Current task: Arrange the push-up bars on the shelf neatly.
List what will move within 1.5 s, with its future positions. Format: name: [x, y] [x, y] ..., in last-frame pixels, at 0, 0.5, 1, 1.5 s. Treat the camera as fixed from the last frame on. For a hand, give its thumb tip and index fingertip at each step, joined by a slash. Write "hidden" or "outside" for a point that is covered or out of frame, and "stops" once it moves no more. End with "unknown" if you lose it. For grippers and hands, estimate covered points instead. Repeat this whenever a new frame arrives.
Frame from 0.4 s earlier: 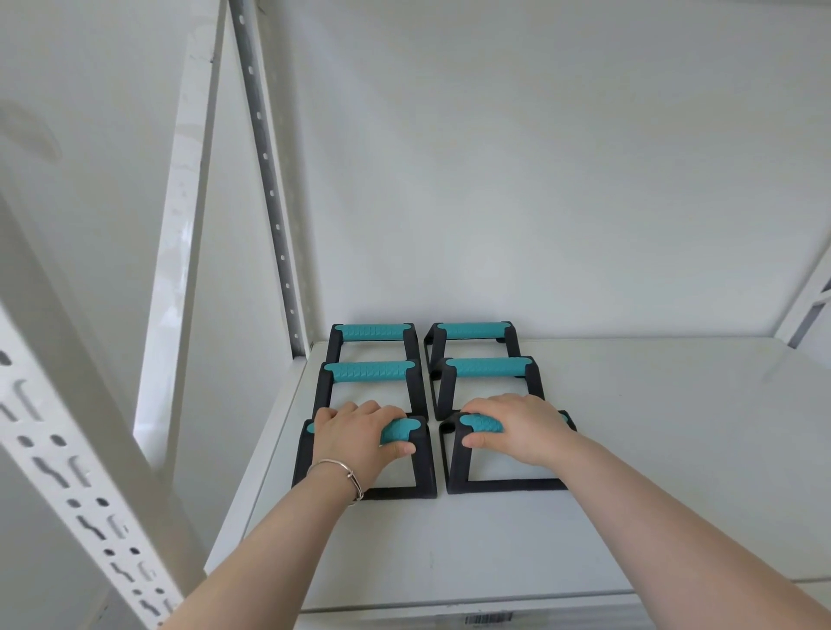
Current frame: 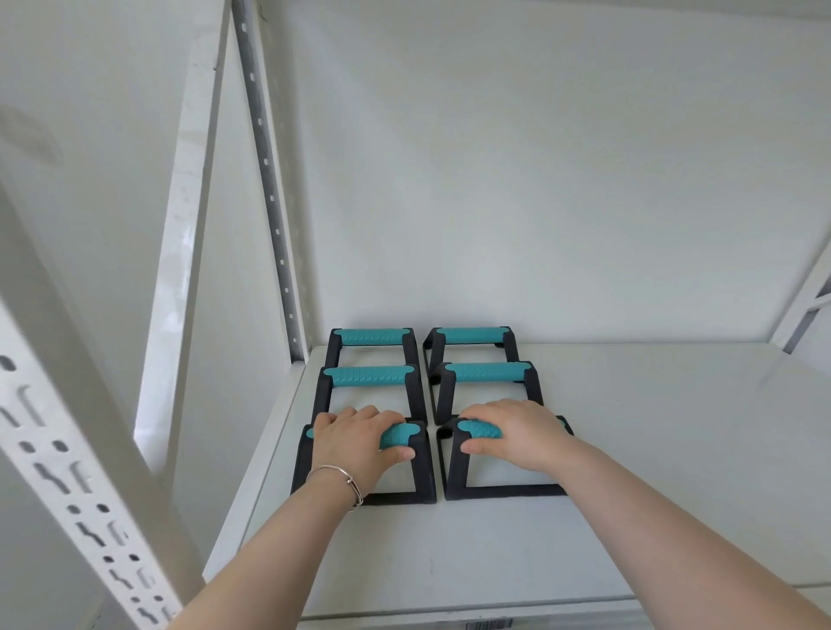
right hand: [461, 441]/[462, 415] [460, 440]/[461, 416] [461, 439]/[464, 415] [500, 448]/[516, 411]

